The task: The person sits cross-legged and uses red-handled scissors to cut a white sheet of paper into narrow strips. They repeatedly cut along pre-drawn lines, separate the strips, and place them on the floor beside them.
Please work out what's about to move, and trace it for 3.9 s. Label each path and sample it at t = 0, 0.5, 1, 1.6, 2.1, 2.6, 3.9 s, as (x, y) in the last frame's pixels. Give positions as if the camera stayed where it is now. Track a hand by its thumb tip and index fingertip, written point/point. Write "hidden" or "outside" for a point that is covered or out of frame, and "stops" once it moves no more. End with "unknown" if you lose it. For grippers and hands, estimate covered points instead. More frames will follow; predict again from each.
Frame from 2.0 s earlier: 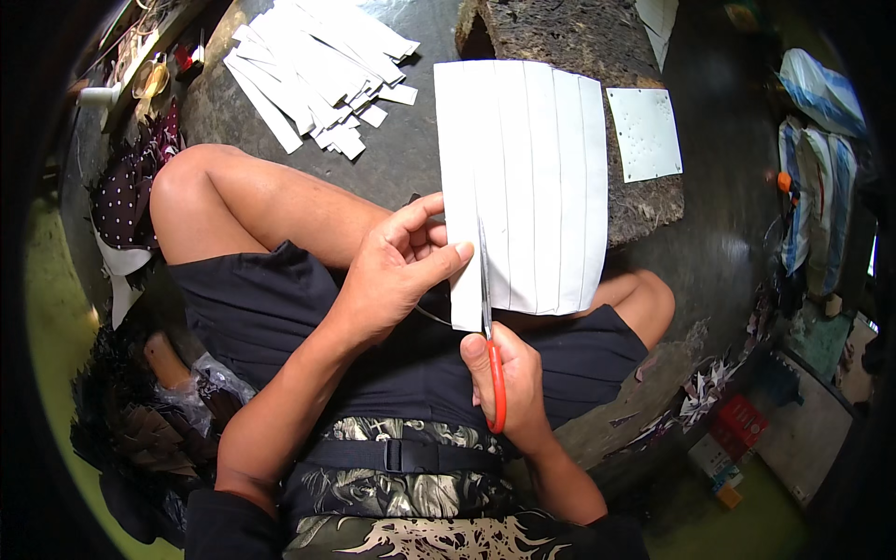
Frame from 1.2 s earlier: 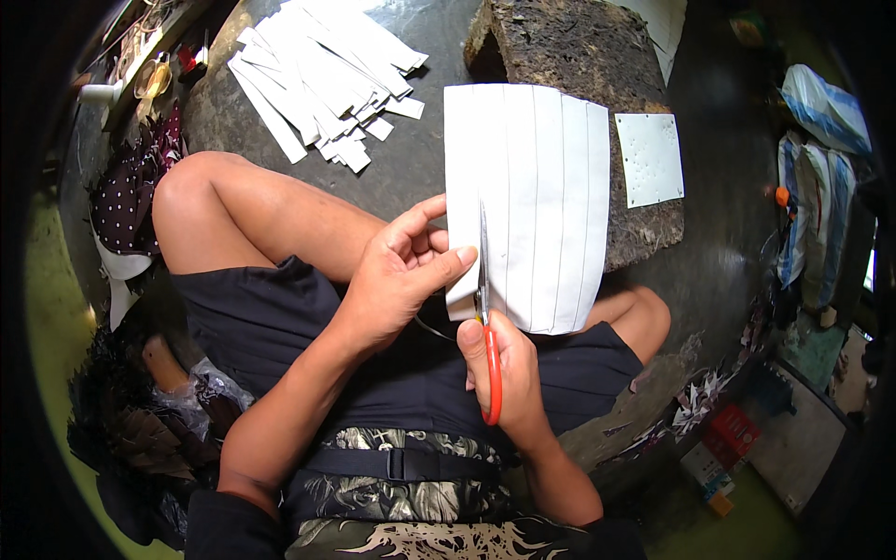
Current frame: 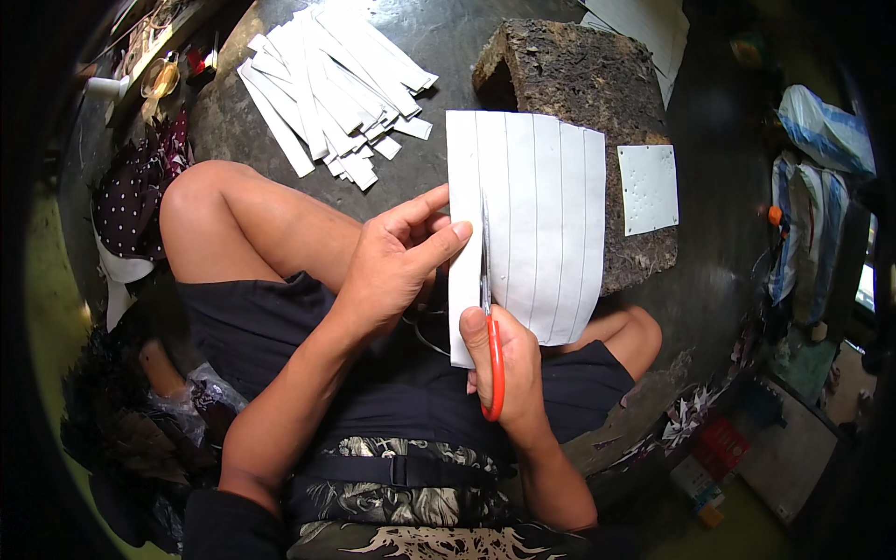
red-handled scissors: (487, 308) (530, 371) (521, 351) (503, 316) (498, 311) (496, 289) (495, 287)
white lined paper sheet: (529, 227) (583, 230) (554, 276) (543, 240) (542, 240) (539, 241) (533, 239)
left hand: (467, 226)/(467, 188) (587, 229)/(595, 201) (542, 226)/(544, 218) (512, 210)/(500, 179) (504, 210)/(495, 182) (497, 210)/(491, 174) (482, 189)/(480, 159)
right hand: (466, 310)/(467, 344) (501, 378)/(494, 369) (507, 359)/(485, 379) (489, 317)/(480, 348) (482, 310)/(477, 346) (481, 290)/(472, 321) (486, 284)/(470, 331)

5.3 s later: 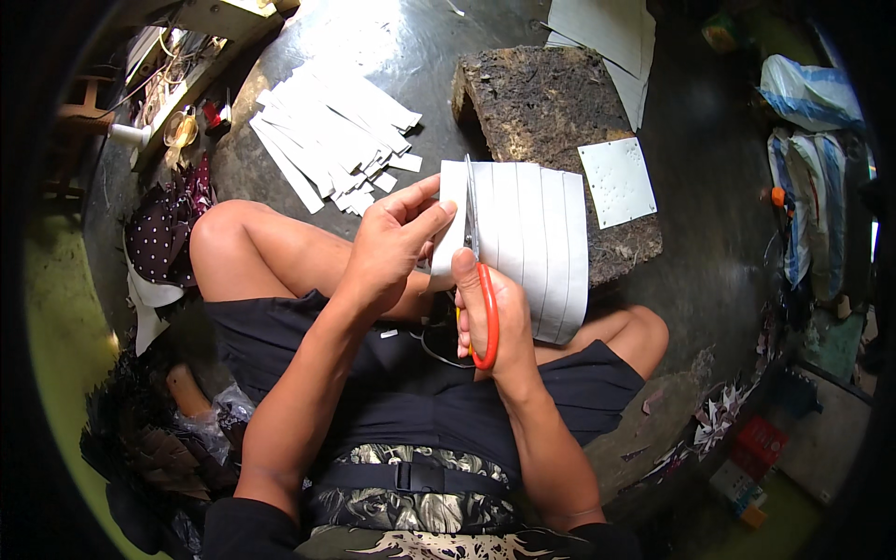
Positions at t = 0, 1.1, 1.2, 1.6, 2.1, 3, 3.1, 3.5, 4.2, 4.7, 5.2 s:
red-handled scissors: (476, 263) (505, 390) (531, 409) (638, 378) (627, 296) (512, 408) (510, 410) (504, 414) (505, 410) (503, 405) (502, 403)
white lined paper sheet: (521, 245) (531, 248) (531, 248) (547, 307) (521, 213) (517, 239) (518, 242) (511, 247) (507, 254) (511, 263) (512, 262)
left hand: (447, 207)/(449, 181) (416, 212)/(406, 193) (491, 287)/(488, 246) (545, 333)/(553, 297) (513, 273)/(506, 267) (505, 328)/(514, 297) (512, 329)/(517, 304) (504, 333)/(509, 311) (505, 345)/(509, 322) (497, 365)/(506, 330) (500, 327)/(501, 301)
right hand: (461, 252)/(460, 306) (484, 407)/(490, 420) (505, 419)/(505, 428) (590, 389)/(610, 347) (585, 290)/(590, 297) (490, 424)/(498, 429) (486, 424)/(497, 431) (479, 427)/(495, 438) (481, 422)/(497, 435) (477, 415)/(494, 436) (478, 414)/(490, 429)

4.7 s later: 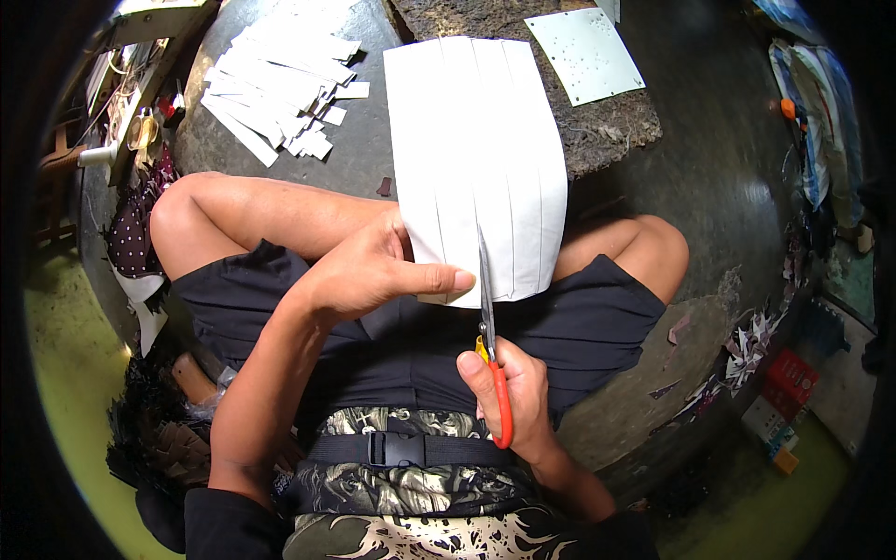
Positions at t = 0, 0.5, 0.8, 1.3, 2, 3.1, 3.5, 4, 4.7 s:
red-handled scissors: (489, 342) (486, 339) (485, 340) (486, 337) (487, 334) (484, 327) (485, 306) (487, 304) (478, 263)
white lined paper sheet: (476, 168) (476, 167) (478, 171) (481, 170) (481, 173) (478, 164) (486, 160) (486, 152) (486, 139)
left hand: (465, 290)/(477, 247) (462, 241)/(465, 211) (456, 237)/(461, 202) (465, 250)/(470, 214) (460, 241)/(462, 195) (455, 197)/(457, 170) (459, 210)/(460, 168) (458, 205)/(464, 170) (456, 131)/(459, 98)
right hand: (455, 355)/(484, 381) (454, 354)/(478, 372) (453, 356)/(472, 373) (455, 348)/(473, 371) (459, 346)/(463, 356) (449, 341)/(460, 352) (449, 317)/(457, 324) (447, 319)/(456, 330) (450, 275)/(446, 271)

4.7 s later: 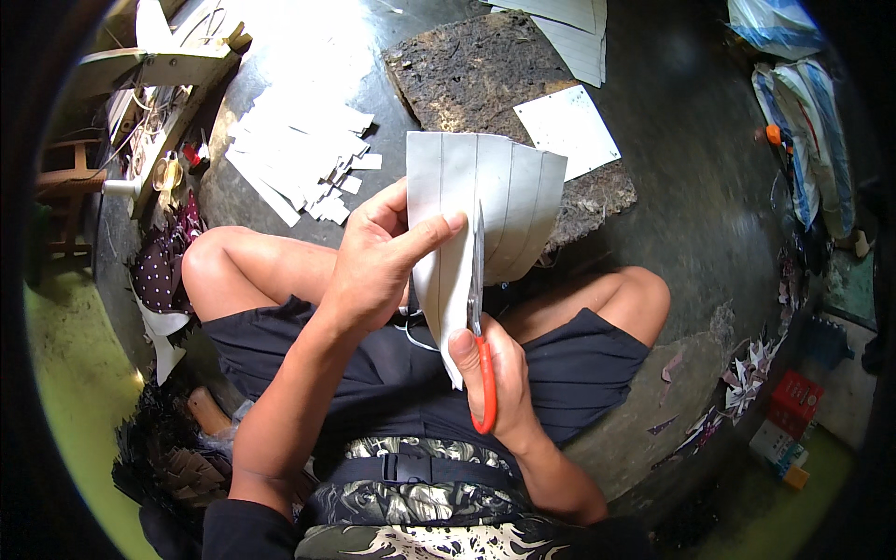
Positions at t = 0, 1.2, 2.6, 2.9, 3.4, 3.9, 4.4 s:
red-handled scissors: (476, 322) (471, 288) (474, 244) (481, 240) (450, 270) (416, 367) (423, 365)
white lined paper sheet: (483, 213) (485, 222) (489, 211) (521, 209) stops
narrow white paper piece: hidden hidden hidden (422, 247) (361, 298) (349, 244) (360, 250)
left hand: (456, 219)/(459, 187) (459, 200)/(457, 172) (451, 174)/(454, 157) (407, 198)/(420, 185) (367, 344)/(377, 327) (355, 287)/(362, 253) (363, 291)/(371, 258)
right hand: (453, 333)/(451, 328) (443, 295)/(447, 304) (442, 241)/(455, 285) (425, 270)/(427, 266) (430, 274)/(425, 306) (384, 389)/(421, 388) (386, 390)/(436, 393)

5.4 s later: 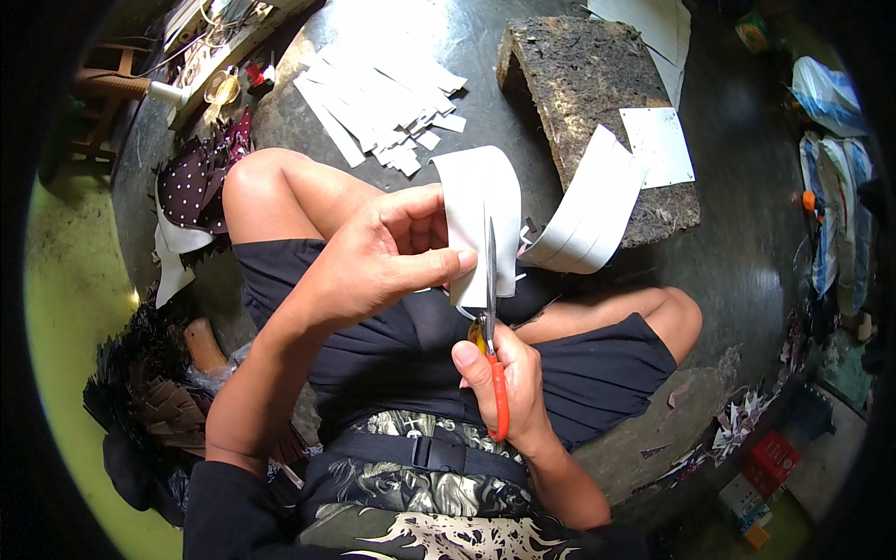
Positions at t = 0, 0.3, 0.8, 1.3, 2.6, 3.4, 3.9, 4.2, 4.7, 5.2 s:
narrow white paper piece: (479, 224) (483, 222) (473, 220) (485, 234) (485, 228) (483, 235) (481, 250) (482, 252) (476, 275) (474, 281)
left hand: (468, 260)/(486, 226) (474, 266)/(491, 227) (462, 230)/(479, 196) (481, 261)/(497, 207) (479, 251)/(496, 200) (480, 253)/(489, 193) (482, 250)/(486, 194) (484, 259)/(486, 192) (482, 227)/(488, 170) (485, 244)/(490, 185)
right hand: (449, 347)/(475, 359) (451, 351)/(484, 372) (449, 354)/(487, 378) (452, 345)/(468, 345) (467, 349)/(466, 346) (466, 347)/(469, 347) (468, 338)/(471, 329) (464, 338)/(472, 343) (468, 330)/(467, 304) (465, 324)/(468, 328)

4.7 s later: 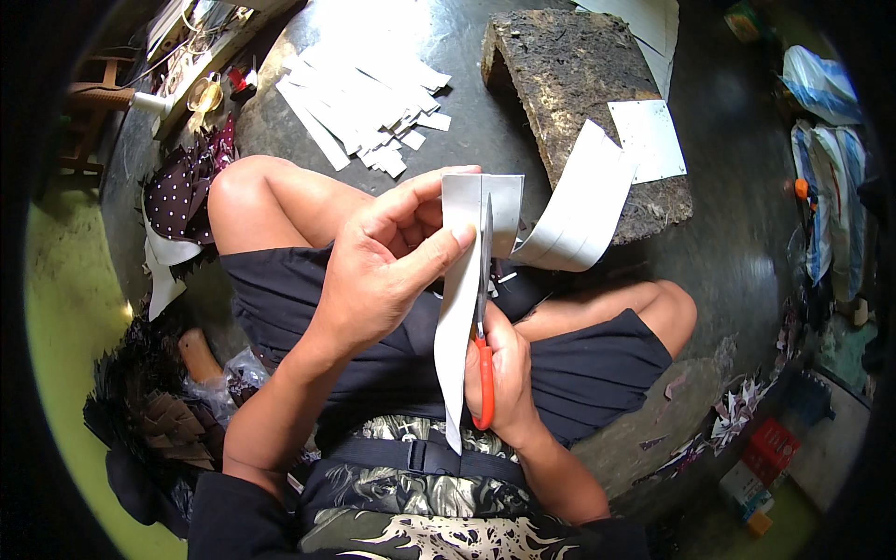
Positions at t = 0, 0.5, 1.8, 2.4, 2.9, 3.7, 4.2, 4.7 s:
red-handled scissors: (480, 325) (484, 321) (443, 327) (490, 337) (572, 358) (625, 293) (578, 289) (489, 344)
white lined paper sheet: (584, 202) (584, 202) (584, 202) (584, 202) (584, 202) (489, 243) (474, 246) (456, 188)
narrow white paper piece: (463, 280) (462, 286) (380, 182) (392, 59) hidden hidden hidden hidden
left hand: (468, 232)/(472, 172) (472, 249)/(475, 186) (381, 76)/(372, 61) (343, 2)/(331, 6) (524, 291)/(527, 231) (480, 324)/(494, 250) (472, 291)/(483, 255) (458, 240)/(460, 195)
right hand: (459, 334)/(458, 307) (455, 329)/(459, 331) (420, 340)/(457, 359) (463, 343)/(490, 368) (533, 358)/(535, 364) (526, 309)/(555, 303) (515, 304)/(528, 304) (450, 362)/(482, 367)

